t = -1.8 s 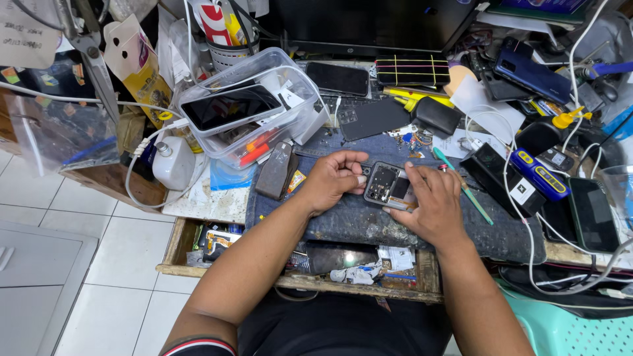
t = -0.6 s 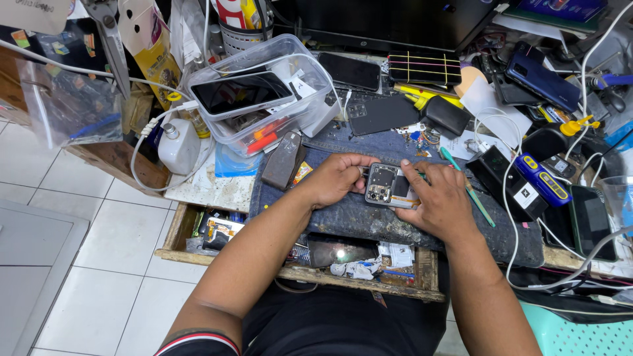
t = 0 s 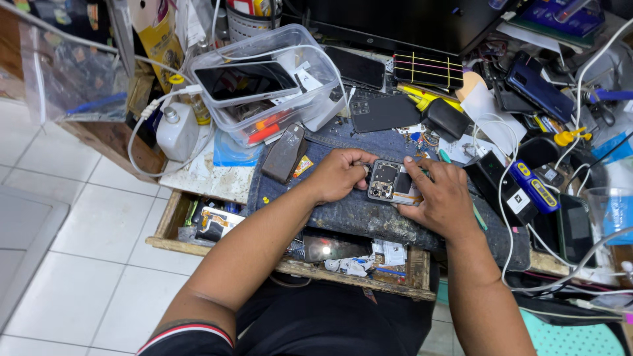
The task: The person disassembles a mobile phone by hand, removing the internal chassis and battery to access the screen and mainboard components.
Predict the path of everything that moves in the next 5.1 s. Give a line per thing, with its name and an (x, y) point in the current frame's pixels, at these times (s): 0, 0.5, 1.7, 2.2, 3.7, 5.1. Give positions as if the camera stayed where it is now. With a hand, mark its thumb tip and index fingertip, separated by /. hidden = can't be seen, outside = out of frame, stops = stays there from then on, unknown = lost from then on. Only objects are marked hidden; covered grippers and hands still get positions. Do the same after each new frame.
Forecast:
opened smartphone with exposed internals: (400, 184) (387, 186) (419, 170) (416, 176) (407, 199) (381, 222)
tiny metal ring-shaped phone part: hidden hidden (357, 165) (378, 161) stops
left hand: (366, 171)/(378, 164) (357, 172)/(374, 164) (347, 171)/(345, 161) (351, 156)/(351, 150) (389, 205)/(398, 194) (396, 227)/(394, 209)
right hand: (401, 205)/(406, 160) (391, 207)/(392, 162) (415, 185)/(437, 146) (408, 192)/(433, 151) (409, 204)/(419, 192) (404, 243)/(411, 226)

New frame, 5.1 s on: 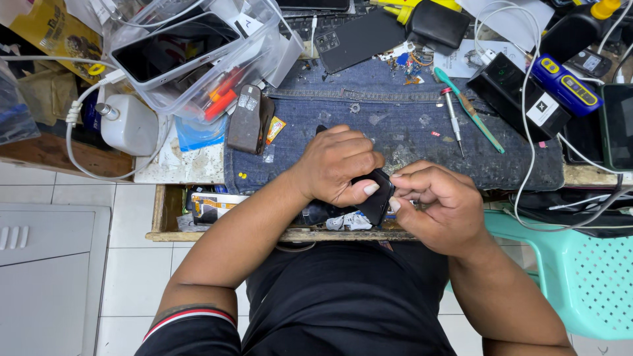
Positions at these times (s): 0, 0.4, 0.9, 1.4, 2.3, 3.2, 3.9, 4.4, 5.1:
opened smartphone with exposed internals: (362, 183) (362, 183) (361, 183) (363, 183) (364, 183) (366, 185) (354, 180) (320, 185) (321, 181)
left hand: (377, 187)/(376, 166) (377, 185)/(377, 166) (377, 189)/(375, 166) (378, 186)/(374, 167) (377, 188)/(375, 167) (379, 188)/(378, 168) (349, 163)/(373, 156) (293, 137)/(346, 151) (307, 136)/(348, 145)
right hand: (394, 201)/(397, 182) (394, 203)/(397, 182) (395, 205)/(396, 183) (394, 204)/(396, 186) (397, 202)/(398, 186) (396, 192)/(401, 187) (375, 219)/(383, 199) (337, 239)/(342, 223) (333, 234)/(338, 219)

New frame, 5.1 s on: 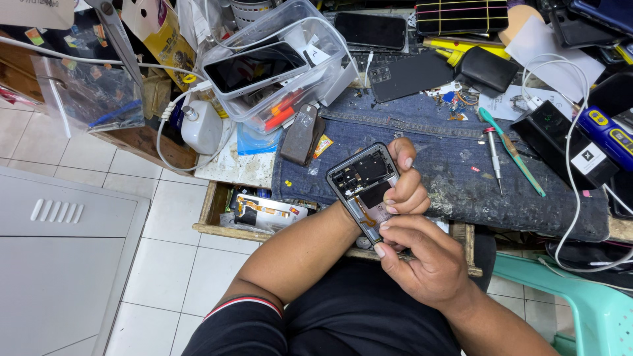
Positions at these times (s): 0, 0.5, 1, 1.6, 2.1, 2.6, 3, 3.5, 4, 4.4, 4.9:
opened smartphone with exposed internals: (373, 194) (374, 192) (398, 193) (399, 190) (385, 190) (383, 191) stops
left hand: (367, 152)/(405, 163) (373, 153)/(405, 161) (395, 178)/(421, 174) (412, 199)/(401, 167) (398, 164)/(375, 161) (390, 156)/(371, 160) (388, 158)/(372, 161) stops
right hand: (377, 246)/(383, 233) (379, 243)/(385, 230) (401, 237)/(404, 222) (423, 214)/(428, 188) (410, 219)/(417, 201) (406, 218)/(413, 198) (406, 211)/(413, 202) (404, 219)/(408, 208) (402, 222)/(408, 206) (401, 221)/(410, 207) (405, 213)/(411, 209)

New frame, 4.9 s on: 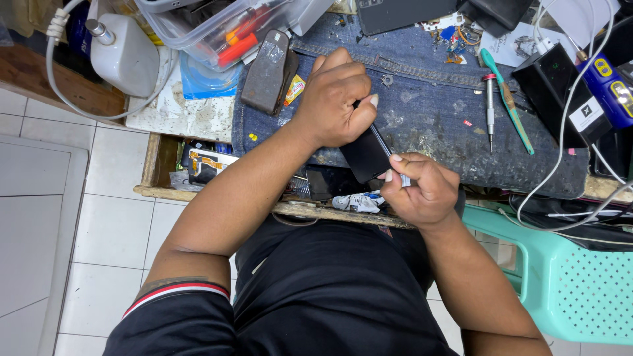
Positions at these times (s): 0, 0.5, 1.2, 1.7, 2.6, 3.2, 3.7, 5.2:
opened smartphone with exposed internals: (362, 141) (362, 142) (352, 153) (359, 152) (403, 106) (430, 96) (433, 128) (417, 123)
left hand: (374, 104)/(359, 104) (373, 105)/(359, 105) (372, 125)/(358, 119) (383, 134)/(403, 80) (435, 44)/(429, 32) (455, 108)/(451, 79) (439, 164)/(459, 92) (409, 133)/(421, 44)
right hand: (389, 166)/(396, 162) (390, 168)/(394, 167) (384, 177)/(387, 176) (375, 130)/(385, 117) (422, 96)/(439, 97) (457, 107)/(468, 101) (463, 169)/(485, 156) (461, 162)/(470, 159)

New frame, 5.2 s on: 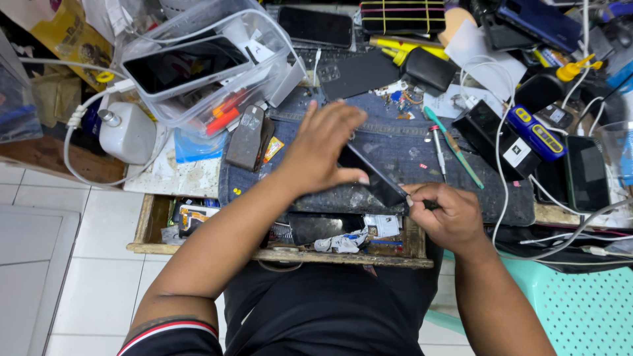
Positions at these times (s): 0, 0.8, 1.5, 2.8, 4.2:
opened smartphone with exposed internals: (370, 173) (357, 176) (350, 175) (348, 183) (367, 150)
left hand: (365, 182)/(361, 117) (357, 183)/(352, 135) (354, 185)/(348, 121) (346, 189)/(342, 122) (374, 174)/(370, 102)
right hand: (410, 200)/(416, 198) (376, 183)/(381, 170) (345, 160)/(350, 150) (334, 159)/(333, 148) (386, 152)/(397, 150)

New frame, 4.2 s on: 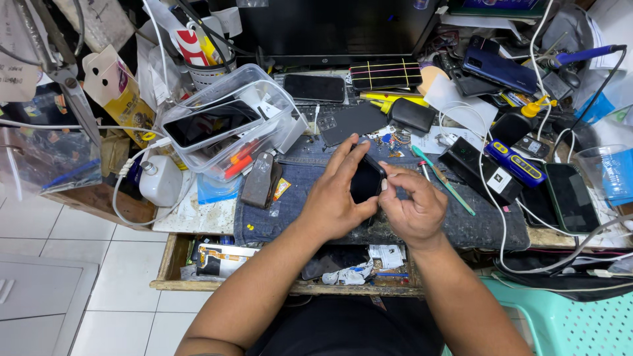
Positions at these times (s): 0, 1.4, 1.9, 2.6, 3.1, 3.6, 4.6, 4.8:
opened smartphone with exposed internals: (367, 180) (366, 191) (349, 188) (344, 188) (340, 184) (335, 185) (329, 187) (317, 185)
left hand: (377, 201)/(365, 141) (371, 219)/(363, 152) (358, 212)/(353, 159) (340, 216)/(323, 150) (337, 209)/(315, 148) (336, 208)/(309, 150) (328, 213)/(314, 156) (318, 208)/(300, 153)
right hand: (384, 180)/(392, 177) (388, 194)/(386, 183) (386, 184)/(382, 169) (351, 216)/(355, 204) (348, 213)/(353, 201) (343, 215)/(349, 200) (337, 227)/(350, 179) (382, 220)/(385, 208)

